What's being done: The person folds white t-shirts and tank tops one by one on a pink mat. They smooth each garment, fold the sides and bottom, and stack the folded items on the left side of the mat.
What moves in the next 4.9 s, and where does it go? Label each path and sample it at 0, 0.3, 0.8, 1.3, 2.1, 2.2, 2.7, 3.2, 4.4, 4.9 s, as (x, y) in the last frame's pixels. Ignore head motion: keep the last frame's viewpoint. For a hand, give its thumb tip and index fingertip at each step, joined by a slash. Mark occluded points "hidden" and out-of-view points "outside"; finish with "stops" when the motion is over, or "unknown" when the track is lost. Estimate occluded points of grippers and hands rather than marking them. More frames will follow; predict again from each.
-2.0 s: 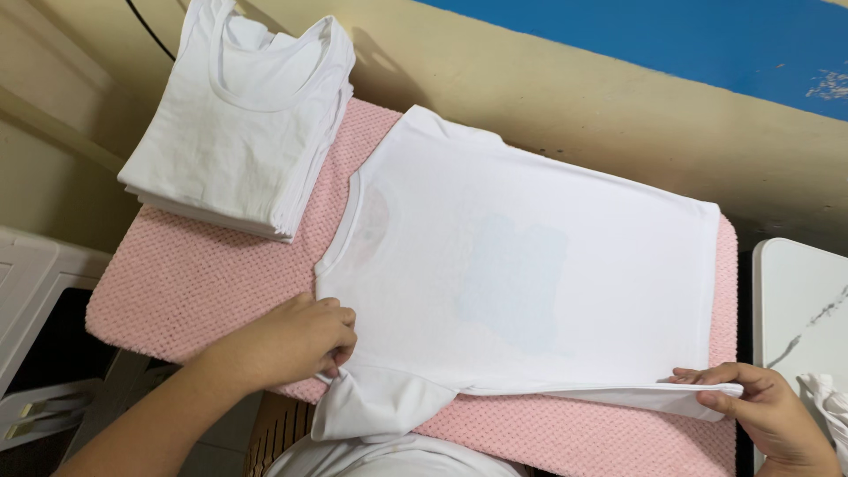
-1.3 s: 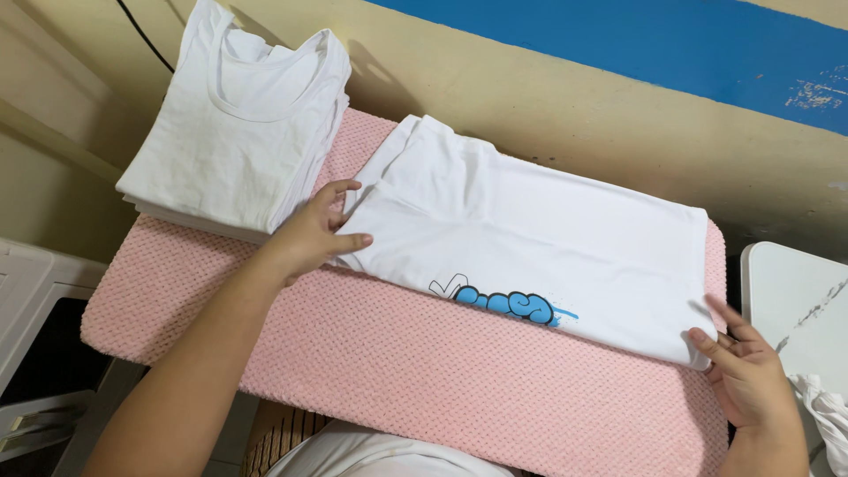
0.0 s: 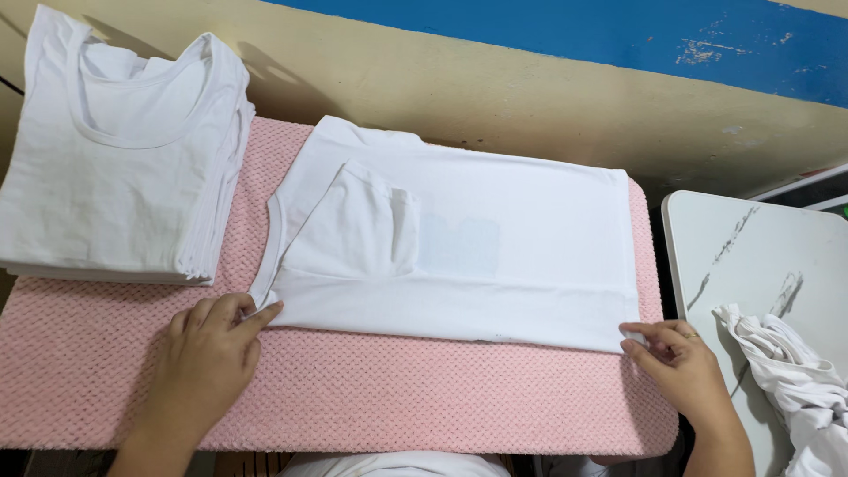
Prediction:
left hand: (259, 337)/(277, 305) (391, 324)/(386, 282) (331, 317)/(294, 271) (334, 320)/(287, 277) (334, 318)/(289, 275) (335, 318)/(290, 275) (337, 318)/(291, 274) (340, 318)/(291, 271) (325, 320)/(303, 276) (341, 202)/(327, 184)
right hand: (625, 343)/(629, 326) (479, 322)/(491, 282) (535, 332)/(565, 288) (484, 251)/(502, 223) (359, 198)/(365, 190) (361, 196)/(367, 183) (375, 199)/(397, 177) (344, 290)/(325, 270) (565, 292)/(604, 258) (601, 185)/(617, 172)

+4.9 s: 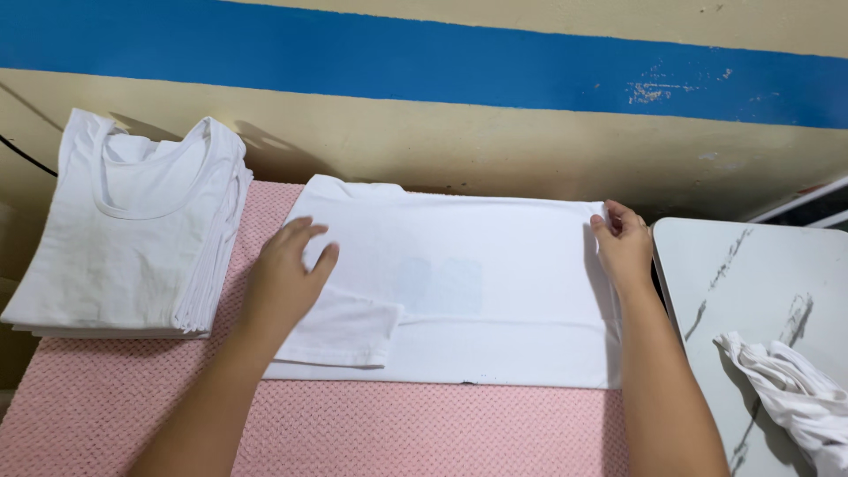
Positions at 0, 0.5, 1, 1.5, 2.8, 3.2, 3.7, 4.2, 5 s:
white t-shirt with blue graffiti print: (450, 285) (448, 291) (448, 282) (452, 303) (462, 309) (473, 302) (365, 318) (350, 305) (366, 301)
left hand: (333, 251)/(320, 233) (343, 175)/(318, 192) (328, 167)/(320, 158) (307, 273)/(296, 254) (349, 305)/(337, 294) (394, 298)/(373, 251) (318, 274)/(341, 265) (293, 278)/(278, 233) (347, 272)/(328, 235)
right hand: (591, 221)/(607, 207) (591, 223)/(604, 218) (604, 221)/(608, 213) (621, 272)/(616, 267) (601, 282)/(632, 293) (609, 281)/(634, 267) (345, 287)/(350, 230) (413, 300)/(410, 260) (375, 312)/(420, 247)

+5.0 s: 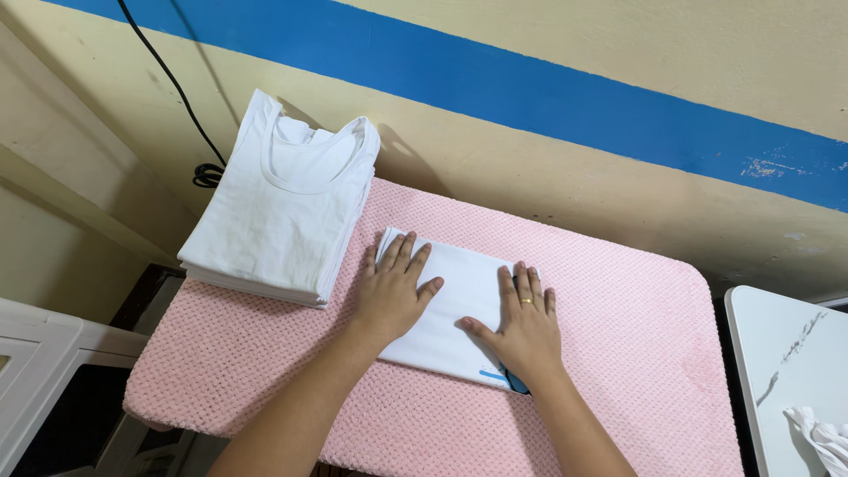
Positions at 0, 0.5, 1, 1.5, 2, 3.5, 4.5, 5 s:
white t-shirt with blue graffiti print: (453, 311) (460, 310) (406, 331) (449, 365) (317, 137) (285, 194) stops
white tank top: hidden hidden hidden hidden hidden outside (571, 368) (505, 344)
left hand: (442, 281)/(427, 244) (443, 278)/(456, 284) (398, 326)/(423, 313) (356, 384)/(415, 342) (210, 135)/(224, 72) (526, 391)/(537, 362) (459, 295)/(459, 260) (424, 281)/(427, 273)
right hand: (459, 324)/(507, 273) (513, 302)/(536, 270) (417, 416)/(409, 391) (535, 335)/(512, 301) (398, 191)/(411, 89) (791, 443)/(828, 436) (760, 325)/(728, 292) (578, 346)/(588, 337)

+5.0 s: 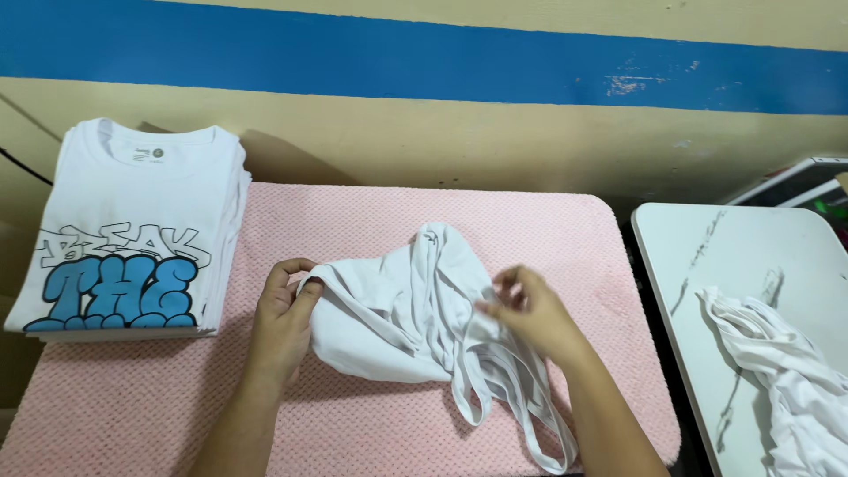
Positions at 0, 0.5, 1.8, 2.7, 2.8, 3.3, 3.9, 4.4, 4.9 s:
white tank top: (424, 318) (426, 275) (418, 305) (402, 304) (390, 305) (407, 292) (430, 251) (446, 249) (427, 245)
left hand: (318, 280)/(321, 272) (282, 292)/(287, 290) (387, 267)/(395, 248) (371, 252)/(409, 256) (362, 254)/(409, 254) (356, 269)/(372, 224) (349, 257)/(291, 205) (279, 213)/(273, 183) (329, 243)/(311, 188)
right hand: (488, 300)/(499, 288) (564, 245)/(573, 235) (471, 258)/(455, 235) (459, 246)/(473, 228) (449, 261)/(457, 248) (519, 245)/(501, 246) (625, 226)/(624, 183) (625, 220)/(652, 191) (385, 349)/(392, 295)

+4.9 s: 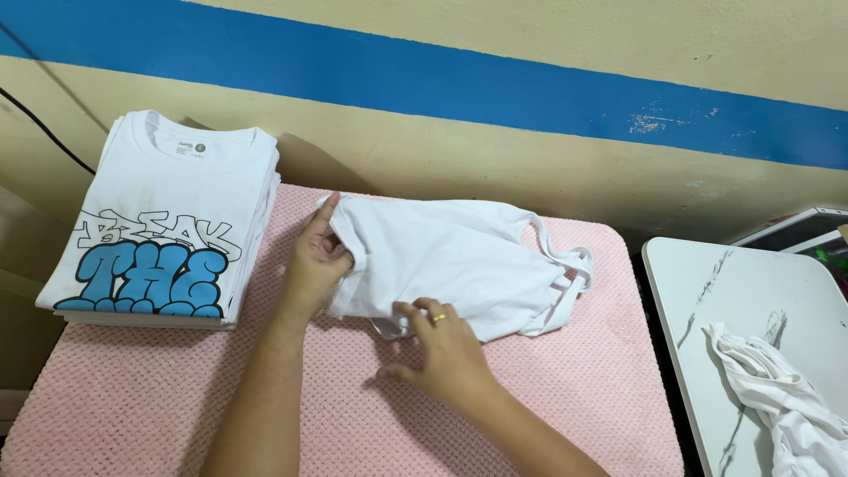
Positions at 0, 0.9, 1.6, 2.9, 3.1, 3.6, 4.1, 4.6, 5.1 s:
white tank top: (444, 262) (458, 259) (527, 165) (469, 288) (479, 291) (483, 299) (491, 295) (545, 248) (525, 210)
left hand: (352, 252)/(341, 198) (389, 250)/(391, 211) (446, 293)/(426, 262) (442, 347)/(419, 333) (433, 351)/(410, 343) (439, 363)/(427, 354) (427, 352)/(411, 357) (385, 238)/(366, 209) (300, 59)/(284, 26)
right hand: (397, 360)/(408, 308) (492, 320)/(481, 313) (767, 89)/(783, 73) (595, 297)/(619, 258) (614, 300)/(628, 280) (611, 307)/(609, 287) (669, 266)/(658, 252) (761, 205)/(752, 202) (767, 166)/(763, 150)

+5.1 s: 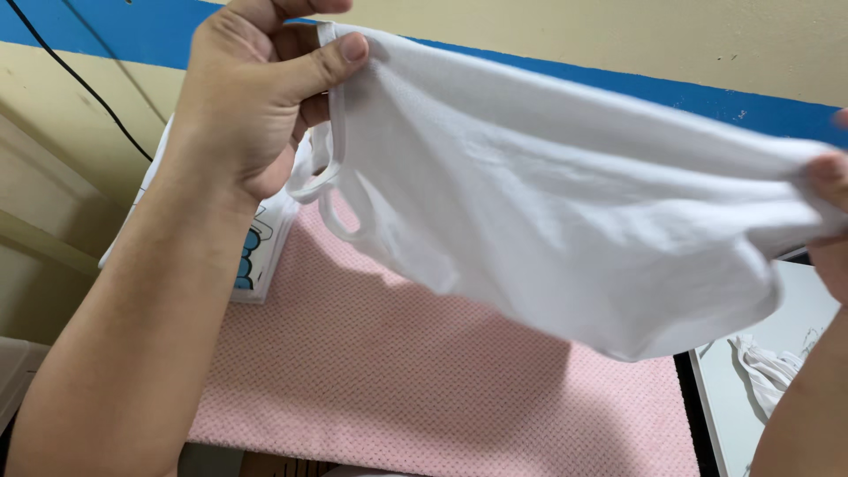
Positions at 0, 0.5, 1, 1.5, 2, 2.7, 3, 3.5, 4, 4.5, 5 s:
white tank top: (556, 199) (613, 121) (514, 324) (505, 322) (503, 319) (476, 320) (474, 316) (481, 319) (545, 268) (642, 207) (618, 330)
left hand: (357, 42)/(345, 13) (409, 105)/(399, 67) (354, 339)/(350, 307) (323, 295)/(315, 288) (291, 307)/(282, 308) (358, 228)/(359, 217) (321, 218)/(320, 212) (434, 224)/(418, 223) (420, 148)/(426, 146) (416, 125)/(424, 86) (399, 313)/(453, 199)
right hand: (824, 169)/(821, 152) (842, 247)/outside (668, 419)/(667, 394) (657, 413)/(662, 390) (674, 399)/(661, 381) (577, 243)/(594, 235) (585, 244)/(592, 243) (588, 244)/(593, 251) (779, 200)/(743, 183) outside outside

